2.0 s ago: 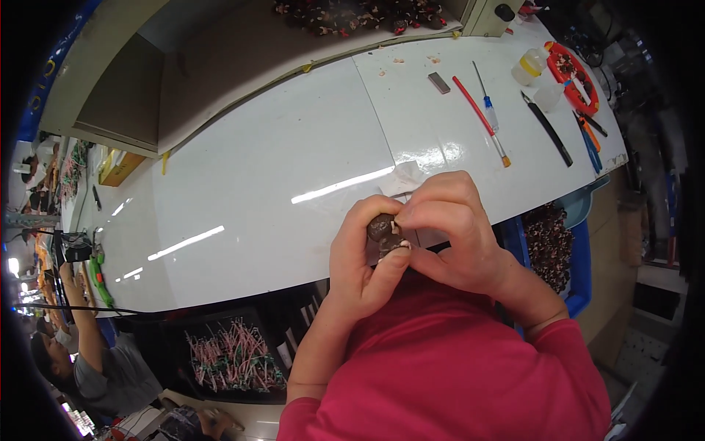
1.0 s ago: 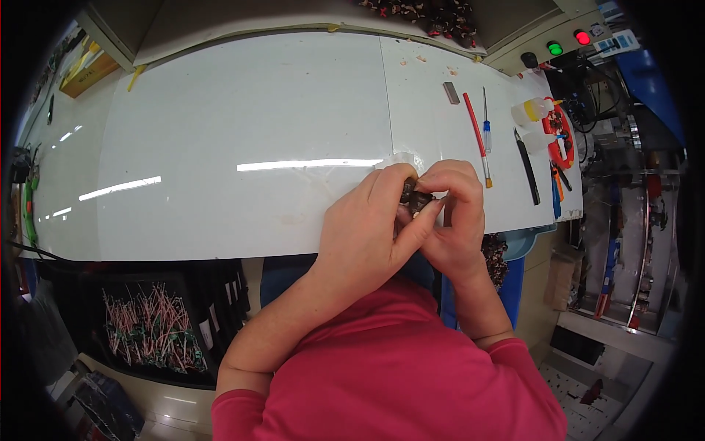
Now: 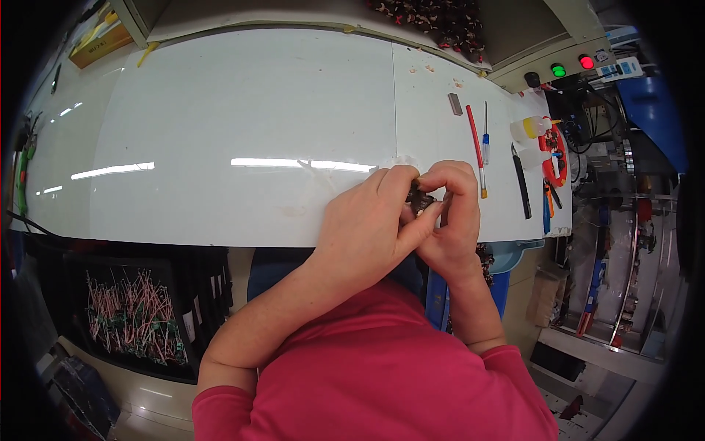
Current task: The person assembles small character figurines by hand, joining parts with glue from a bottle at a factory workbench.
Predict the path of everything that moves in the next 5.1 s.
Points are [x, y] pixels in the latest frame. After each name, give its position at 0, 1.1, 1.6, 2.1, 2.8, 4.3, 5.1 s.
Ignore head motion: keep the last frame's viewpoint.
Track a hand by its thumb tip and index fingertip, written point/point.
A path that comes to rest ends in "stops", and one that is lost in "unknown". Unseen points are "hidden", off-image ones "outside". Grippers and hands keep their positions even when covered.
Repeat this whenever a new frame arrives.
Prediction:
small brown-haired girl figurine in red: [419, 200] [422, 209] [429, 203] [429, 201] [421, 191] [425, 187] [430, 188]
left hand: [434, 209]/[412, 187] [431, 222]/[421, 186] [437, 228]/[436, 179] [432, 225]/[436, 169] [420, 219]/[423, 156] [405, 203]/[412, 165] [413, 210]/[410, 166]
right hand: [395, 207]/[425, 177] [396, 215]/[440, 183] [419, 210]/[461, 182] [425, 208]/[457, 183] [411, 213]/[442, 186] [419, 207]/[443, 168] [432, 211]/[435, 167]

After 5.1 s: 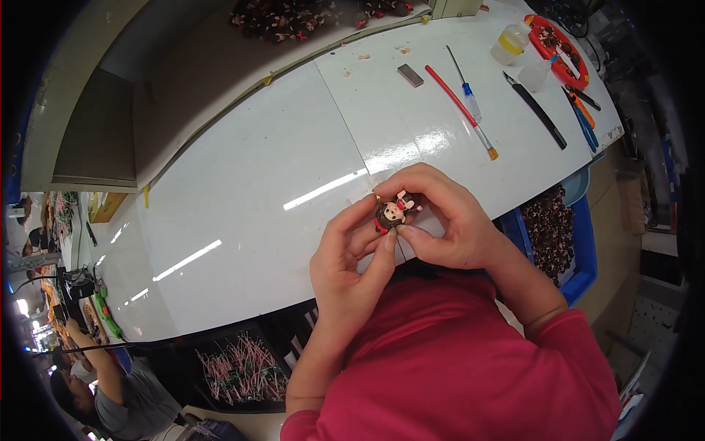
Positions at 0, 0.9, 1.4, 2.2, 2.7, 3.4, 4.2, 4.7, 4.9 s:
small brown-haired girl figurine in red: [397, 209] [406, 208] [409, 217] [374, 230] [374, 233] [376, 235] [377, 237] [377, 231] [377, 230]
clear glue bottle with blue nozzle: [534, 75] [534, 75] [534, 75] [551, 72] [477, 227] [464, 226] [467, 228] [555, 95] [561, 69]
left hand: [391, 237]/[369, 197] [401, 236]/[362, 186] [401, 240]/[369, 178] [378, 256]/[356, 206] [379, 260]/[356, 210] [381, 262]/[359, 209] [381, 266]/[359, 210] [382, 255]/[362, 202] [377, 255]/[359, 201]
right hand: [411, 230]/[384, 191] [425, 228]/[393, 195] [425, 240]/[390, 203] [536, 81]/[536, 73] [467, 271]/[469, 210] [454, 265]/[457, 212] [458, 263]/[464, 212] [539, 123]/[539, 96] [552, 71]/[557, 66]

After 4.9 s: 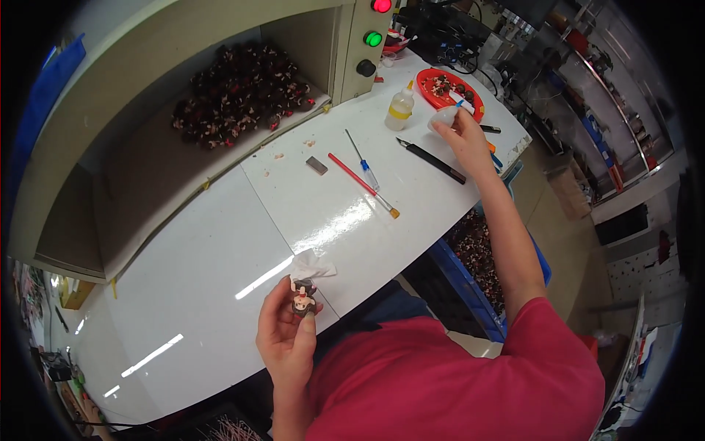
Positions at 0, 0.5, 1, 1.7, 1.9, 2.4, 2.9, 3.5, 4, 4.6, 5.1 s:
small brown-haired girl figurine in red: [303, 298] [305, 294] [311, 289] [314, 287] [314, 289] [319, 286] [318, 290] [318, 290] [317, 291] [314, 303] [312, 305]
clear glue bottle with blue nozzle: [444, 118] [429, 129] stops
left hand: [308, 317]/[284, 278] [315, 312]/[290, 273] [320, 310]/[296, 269] [318, 308]/[297, 268] [320, 310]/[298, 269] [325, 308]/[303, 267] [325, 308]/[303, 268] [318, 310]/[303, 272] [325, 309]/[303, 270] [317, 327]/[295, 289] [318, 328]/[294, 290]
right hand: [435, 123]/[441, 116] [354, 274]/[336, 234] [332, 301]/[302, 265] [330, 302]/[306, 265] [329, 303]/[307, 268] [333, 298]/[312, 266] [334, 301]/[312, 270] [332, 302]/[311, 272] [331, 301]/[311, 271] [332, 309]/[312, 282] [329, 308]/[312, 281]

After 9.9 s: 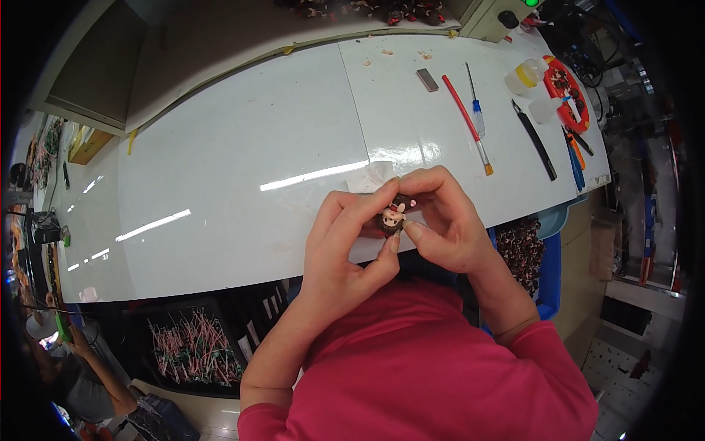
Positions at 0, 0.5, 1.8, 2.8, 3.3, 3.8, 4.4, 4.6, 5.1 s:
small brown-haired girl figurine in red: [394, 214] [395, 215] [396, 215] [395, 215] [394, 216] [383, 221] [369, 226] [392, 217] [387, 216]

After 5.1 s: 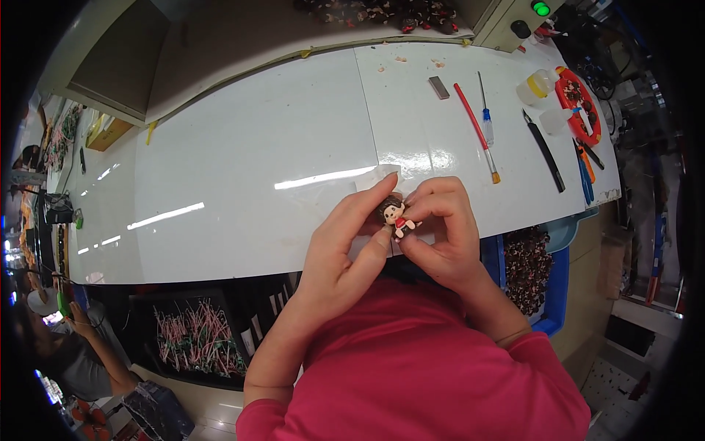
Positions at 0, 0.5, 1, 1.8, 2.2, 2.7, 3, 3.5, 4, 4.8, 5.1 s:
small brown-haired girl figurine in red: [397, 217] [408, 223] [409, 228] [392, 220] [532, 233] hidden hidden hidden hidden hidden hidden
small brown-haired girl figurine in red: hidden hidden hidden hidden hidden hidden hidden outside [326, 175] [379, 210] [378, 216]
crumpled white tissue: [378, 176] [378, 176] [378, 176] [378, 176] [378, 176] [378, 176] [378, 176] [378, 176] [373, 167] [359, 158] [359, 158]
left hand: [382, 233]/[393, 177] [393, 239]/[401, 179] [385, 241]/[403, 189] [374, 241]/[379, 197] [344, 234]/[360, 220] [260, 42]/outside outside outside [320, 184]/[314, 155] [364, 227]/[362, 174] [365, 232]/[367, 180]
right hand: [400, 231]/[411, 210] [399, 233]/[415, 210] [396, 236]/[410, 207] [388, 236]/[405, 215] [525, 250]/[539, 232] [533, 230]/[534, 242] [425, 227]/[450, 230] [422, 221]/[446, 224] [387, 232]/[385, 210] [380, 230]/[394, 206] [382, 232]/[388, 212]

